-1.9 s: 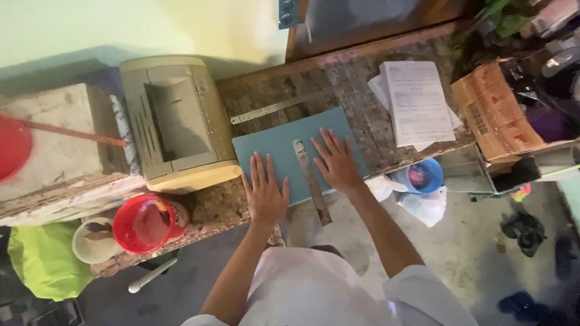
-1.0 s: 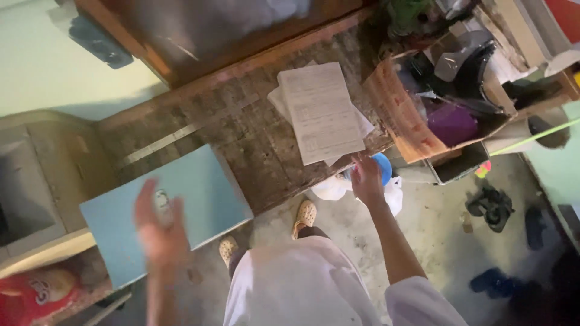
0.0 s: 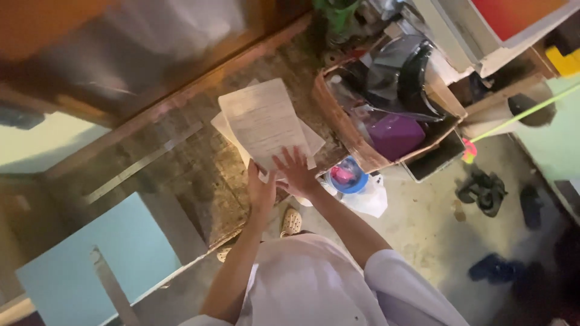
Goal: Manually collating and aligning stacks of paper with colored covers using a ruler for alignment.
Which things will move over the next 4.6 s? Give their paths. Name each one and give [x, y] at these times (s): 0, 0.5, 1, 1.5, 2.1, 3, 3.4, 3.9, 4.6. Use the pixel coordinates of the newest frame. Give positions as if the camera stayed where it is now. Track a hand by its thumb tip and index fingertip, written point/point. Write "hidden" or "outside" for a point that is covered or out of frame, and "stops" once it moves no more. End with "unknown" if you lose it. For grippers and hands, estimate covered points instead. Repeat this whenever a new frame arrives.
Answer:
left hand: [278, 171]/[254, 159] [259, 170]/[245, 159] [274, 163]/[258, 154] [271, 164]/[254, 157] [273, 165]/[251, 161] [271, 170]/[248, 163] [267, 171]/[247, 162] [252, 172]/[231, 163] [265, 151]/[266, 153]
right hand: [274, 184]/[270, 159] [281, 165]/[281, 156] [281, 174]/[284, 153] [272, 157]/[273, 158] [274, 162]/[273, 164] [271, 163]/[274, 162] [270, 164]/[271, 166] [274, 158]/[277, 164] [275, 165]/[281, 165]

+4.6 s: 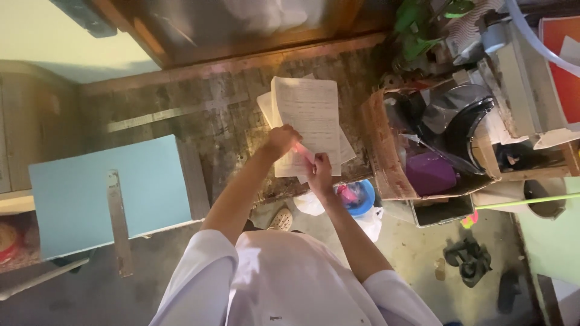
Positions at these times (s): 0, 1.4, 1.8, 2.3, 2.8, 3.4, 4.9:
bundle of printed forms with pink cover: [306, 125] [324, 138] [292, 127] [316, 135] [321, 138] [315, 137] [317, 144]
left hand: [295, 142]/[296, 145] [287, 126]/[266, 105] [263, 113]/[259, 110] [223, 122]/[180, 112] [173, 145]/[151, 133] [204, 210]/[171, 177] [141, 203]/[162, 201]
right hand: [304, 158]/[309, 160] [349, 150]/[363, 147] [336, 162]/[344, 157] [339, 150]/[349, 153] [330, 150]/[357, 157] [312, 171]/[330, 162] [192, 216]/[192, 190]

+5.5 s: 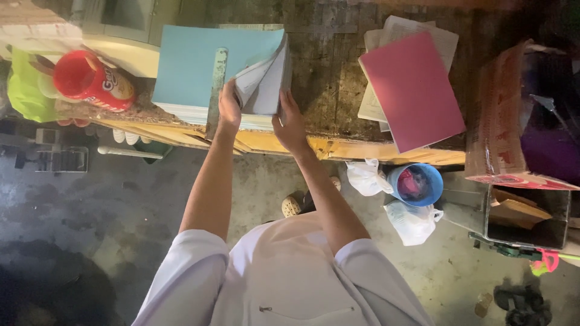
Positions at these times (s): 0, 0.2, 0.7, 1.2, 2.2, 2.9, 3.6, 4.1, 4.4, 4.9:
thick paper stack with blue cover: [219, 72] [219, 71] [219, 70] [222, 71] [227, 72] [219, 69] [210, 59] [199, 54] [201, 53] [209, 59]
left hand: [235, 73]/[239, 76] [235, 73]/[237, 75] [236, 75]/[244, 75] [250, 78]/[251, 87] [166, 69]/[167, 74] [158, 55]/[164, 60] [156, 9]/[159, 40] [143, 51]/[162, 70] [149, 41]/[144, 49] [282, 23]/[254, 38]
right hand: [273, 113]/[281, 87] [273, 115]/[280, 87] [274, 115]/[281, 87] [275, 114]/[282, 87] [273, 69]/[288, 80] [275, 41]/[294, 64] outside/[277, 35] [249, 46]/[277, 72] [288, 70]/[306, 93] [279, 91]/[264, 85]

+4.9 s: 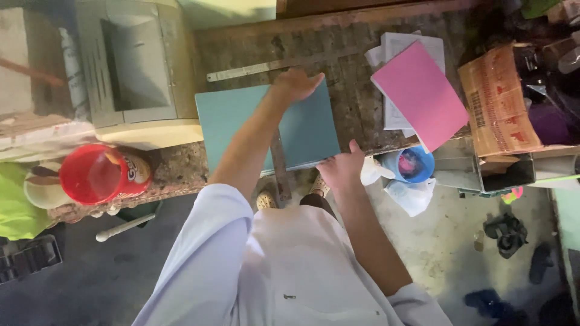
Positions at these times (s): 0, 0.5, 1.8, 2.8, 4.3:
left hand: [325, 72]/[302, 92] [325, 70]/[301, 81] [302, 71]/[287, 74] [296, 70]/[285, 56] [244, 178]/[258, 165]
right hand: [351, 139]/[323, 134] [353, 140]/[324, 142] [337, 171]/[333, 170] [369, 147]/[348, 156] [325, 162]/[317, 152]

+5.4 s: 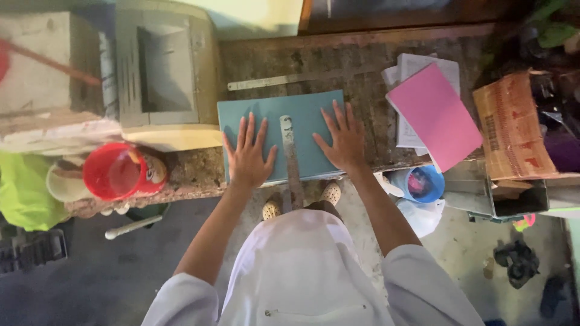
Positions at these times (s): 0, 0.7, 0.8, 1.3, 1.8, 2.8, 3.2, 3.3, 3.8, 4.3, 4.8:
bundle of printed forms with pink cover: [434, 116] [433, 116] [433, 114] [477, 103] [489, 99] [517, 121] outside [572, 100] [512, 95] [520, 88] [537, 90]
left hand: [277, 145]/[267, 119] [383, 107]/[372, 85] [411, 100]/[399, 84] [442, 101]/[421, 88] [414, 113]/[398, 102] [448, 157]/[460, 149] [449, 117]/[397, 90] [440, 103]/[412, 92] [435, 103]/[428, 98] [458, 108]/[453, 79] [477, 87]/[480, 82]
right hand: [315, 133]/[321, 109] [442, 161]/[446, 160] [443, 164]/[439, 169] [459, 152]/[462, 156] [456, 158]/[454, 155] [493, 122]/[490, 128] [579, 101]/[566, 97] outside/[569, 98] [487, 137]/[503, 137] [490, 125]/[495, 127] [526, 103]/[574, 102]

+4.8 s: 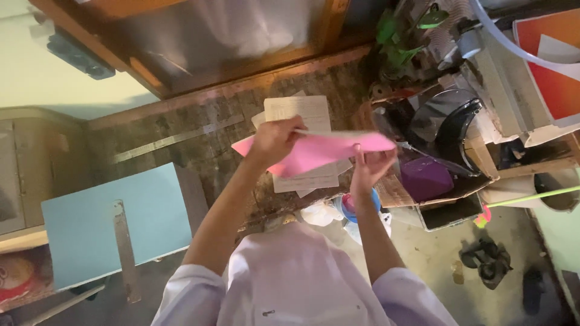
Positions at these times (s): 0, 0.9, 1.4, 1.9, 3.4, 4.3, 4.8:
bundle of printed forms with pink cover: [314, 149] [317, 135] [322, 135] [305, 134] [124, 218] [119, 222] [116, 221]
left hand: [302, 137]/[303, 132] [302, 138]/[283, 121] [302, 135]/[289, 131] [298, 138]/[278, 124] [67, 237]/[60, 233] [60, 242]/[62, 239] [51, 240]/[53, 238]
right hand: [351, 146]/[391, 139] [328, 149]/[344, 142] [343, 129]/[353, 118] [326, 125]/[327, 123] [173, 203]/[181, 196] [174, 207]/[185, 195] [170, 207]/[186, 191]

